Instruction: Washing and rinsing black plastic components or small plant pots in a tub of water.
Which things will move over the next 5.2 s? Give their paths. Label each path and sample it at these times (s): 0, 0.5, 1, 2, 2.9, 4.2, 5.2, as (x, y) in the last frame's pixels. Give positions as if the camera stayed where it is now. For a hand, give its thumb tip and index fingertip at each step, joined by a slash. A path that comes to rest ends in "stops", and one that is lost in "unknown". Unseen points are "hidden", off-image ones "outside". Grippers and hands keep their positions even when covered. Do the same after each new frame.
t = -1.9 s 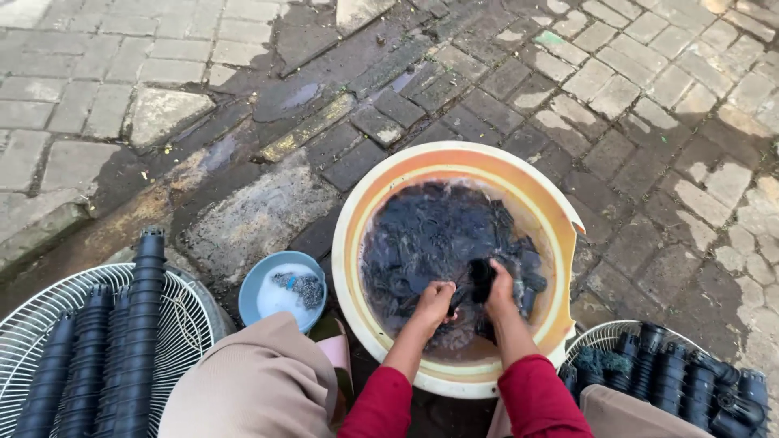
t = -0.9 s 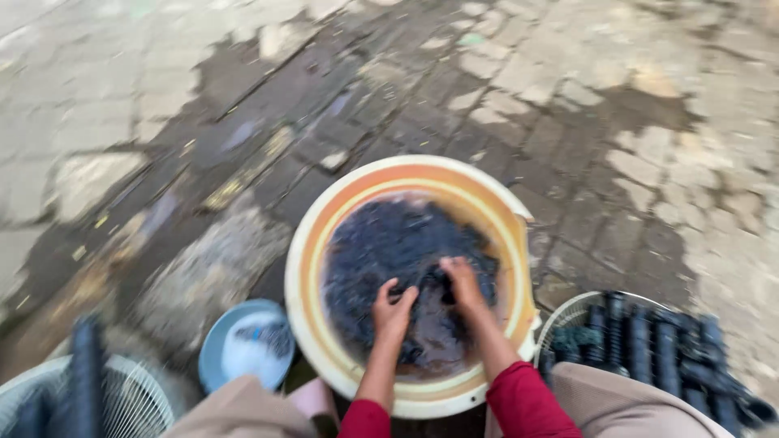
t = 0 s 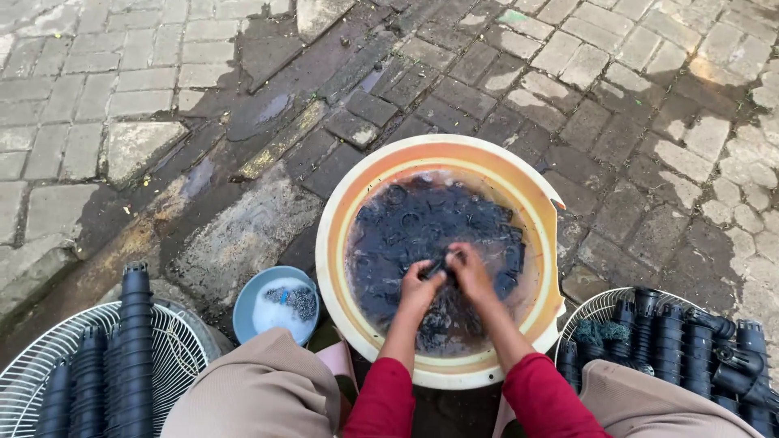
stack of nested black plastic net pots: (432, 269) (424, 264) (435, 269) hidden (444, 268) (457, 279) (402, 274)
small black plastic net pot: (454, 258) (458, 233) (485, 252) hidden hidden hidden hidden
left hand: (436, 276)/(428, 263) (442, 269)/(425, 250) (451, 275)/(434, 256) (439, 308)/(427, 293) (417, 256)/(439, 261) (441, 269)/(440, 271) (408, 270)/(398, 275)
right hand: (453, 259)/(455, 249) (466, 241)/(467, 227) (494, 253)/(484, 239) (453, 281)/(458, 271) (455, 272)/(461, 246) (481, 262)/(479, 240) (467, 276)/(463, 258)

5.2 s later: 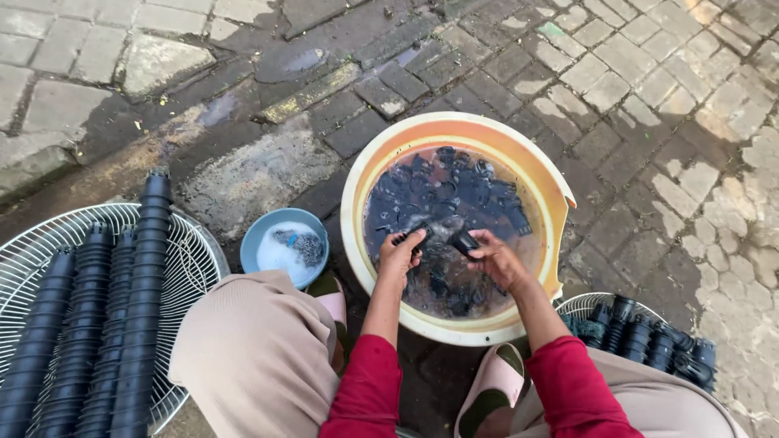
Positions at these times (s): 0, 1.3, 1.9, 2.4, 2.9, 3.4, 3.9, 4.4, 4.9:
stack of nested black plastic net pots: (414, 237) (404, 235) (449, 284) (467, 278) (464, 270) (460, 259) (460, 260) (459, 267) (440, 251)
small black plastic net pot: (465, 243) (448, 234) (467, 242) (473, 239) (455, 237) (447, 230) (446, 231) (448, 233) hidden
small black plastic net pot: hidden hidden hidden (495, 218) (484, 225) (483, 231) (482, 232) (479, 241) hidden
left hand: (422, 234)/(408, 238) (406, 228)/(399, 236) (461, 261)/(449, 255) (476, 257)/(468, 249) (472, 239)/(468, 240) (463, 233)/(458, 232) (464, 234)/(457, 239) (465, 242)/(460, 243) (447, 263)/(427, 252)
right hand: (470, 252)/(468, 237) (466, 229)/(462, 230) (474, 233)/(473, 219) (490, 219)/(496, 203) (485, 222)/(491, 209) (484, 231)/(488, 215) (489, 229)/(492, 216) (483, 235)/(484, 223) (459, 260)/(459, 259)

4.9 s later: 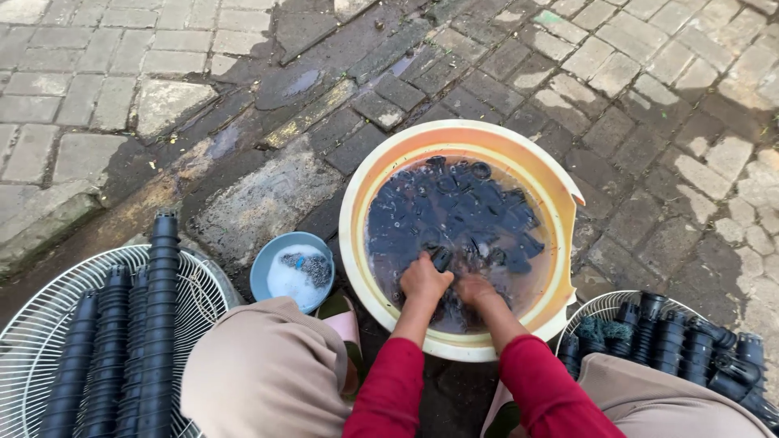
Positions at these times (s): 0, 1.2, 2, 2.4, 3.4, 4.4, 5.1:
stack of nested black plastic net pots: (438, 260) (467, 285) (467, 277) (480, 283) (473, 271) (479, 281) (471, 294)
small black plastic net pot: hidden (488, 265) (473, 252) (488, 258) hidden hidden hidden
small black plastic net pot: hidden hidden hidden hidden hidden (525, 233) (475, 254)
left hand: (446, 272)/(426, 262) (475, 268)/(463, 257) (460, 254)/(463, 256) (485, 257)/(469, 254) (467, 247)/(451, 244) (471, 260)/(458, 257) (463, 276)/(453, 276)
right hand: (462, 266)/(463, 265) (509, 237)/(520, 218) (512, 242)/(520, 234) (504, 245)/(518, 232) (492, 252)/(489, 245) (534, 222)/(522, 220) (470, 264)/(474, 256)

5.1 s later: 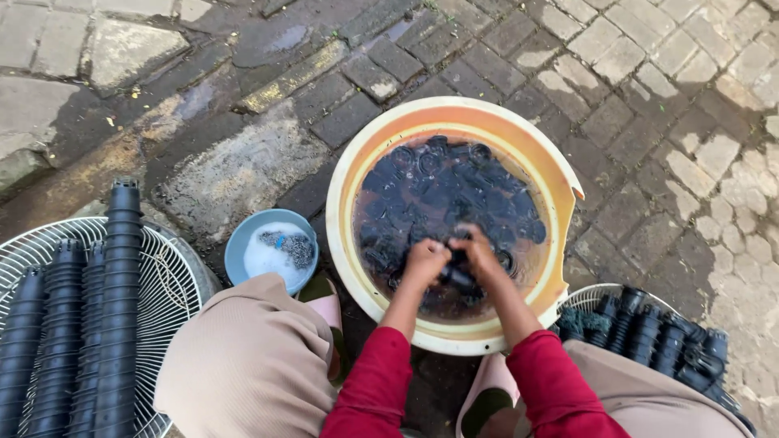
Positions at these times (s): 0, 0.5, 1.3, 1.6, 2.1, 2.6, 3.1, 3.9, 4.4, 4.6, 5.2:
stack of nested black plastic net pots: (455, 276) (445, 258) (400, 229) (390, 223) (430, 240) (510, 215) (484, 154) (408, 196) (391, 195) (390, 196) (381, 191)
small black plastic net pot: (461, 236) (505, 235) hidden hidden hidden hidden hidden hidden hidden hidden hidden
left hand: (449, 258)/(439, 257) (434, 242)/(431, 247) (391, 221)/(384, 226) (382, 214)/(377, 222) (422, 227)/(414, 234) (514, 214)/(489, 203) (497, 185)/(482, 156) (417, 200)/(407, 196) (402, 197)/(392, 196) (401, 198)/(391, 196) (392, 190)/(384, 190)
right hand: (456, 246)/(460, 237) (505, 237)/(507, 215) (454, 213)/(456, 197) (439, 244)/(442, 229) (492, 207)/(472, 207) (547, 199)/(510, 190) (506, 250)/(498, 242) (464, 241)/(452, 232) (461, 269)/(468, 264) (478, 281)/(482, 280) (442, 283)/(444, 286)

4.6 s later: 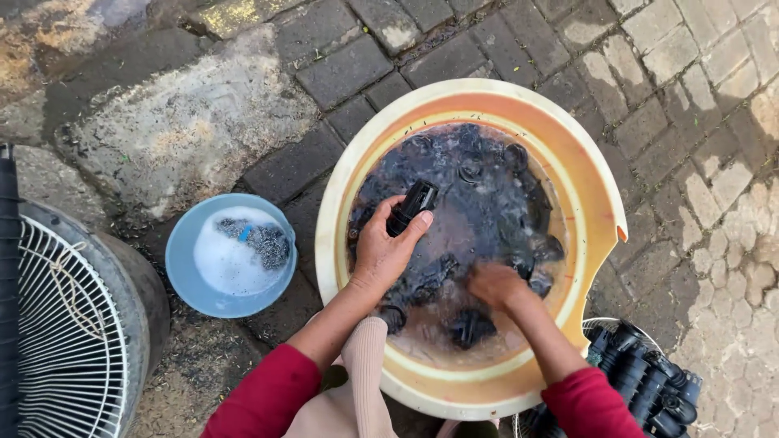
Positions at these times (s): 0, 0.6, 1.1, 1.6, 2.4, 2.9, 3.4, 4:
stack of nested black plastic net pots: (411, 207) (399, 195) (405, 197) (383, 180) (380, 186) (411, 200) (450, 245) (433, 218)
left hand: (428, 216)/(411, 203) (417, 201)/(401, 191) (421, 204)/(405, 194) (402, 185)/(378, 167) (399, 191)/(377, 173) (429, 210)/(407, 192) (469, 272)/(450, 228) (452, 231)/(427, 204)
right hand: (475, 295)/(479, 292) (431, 282)/(433, 286) (448, 267)/(427, 247) (422, 278)/(416, 250) (378, 262)/(374, 251) (438, 260)/(441, 243) (467, 257)/(452, 228) (437, 209)/(449, 183)

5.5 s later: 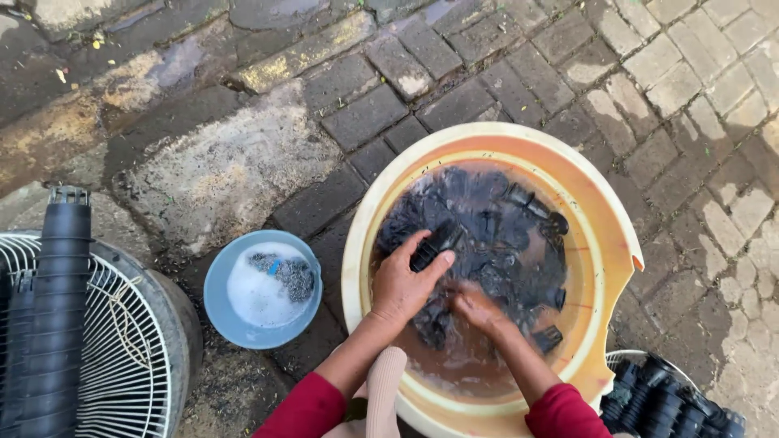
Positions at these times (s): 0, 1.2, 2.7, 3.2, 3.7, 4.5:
stack of nested black plastic net pots: (436, 246) (415, 233) (459, 274) (409, 225) (412, 223) (437, 240)
small black plastic net pot: hidden hidden hidden hidden (466, 259) (490, 245)
left hand: (451, 255)/(427, 233) (432, 243)/(407, 220) (472, 295)/(453, 237) (422, 236)/(394, 206) (423, 233)/(399, 206) (450, 256)/(426, 221)
right hand: (451, 297)/(442, 282) (419, 250)/(424, 239) (480, 273)/(460, 243) (403, 249)/(405, 224) (483, 273)/(473, 253) (506, 230)/(482, 221)

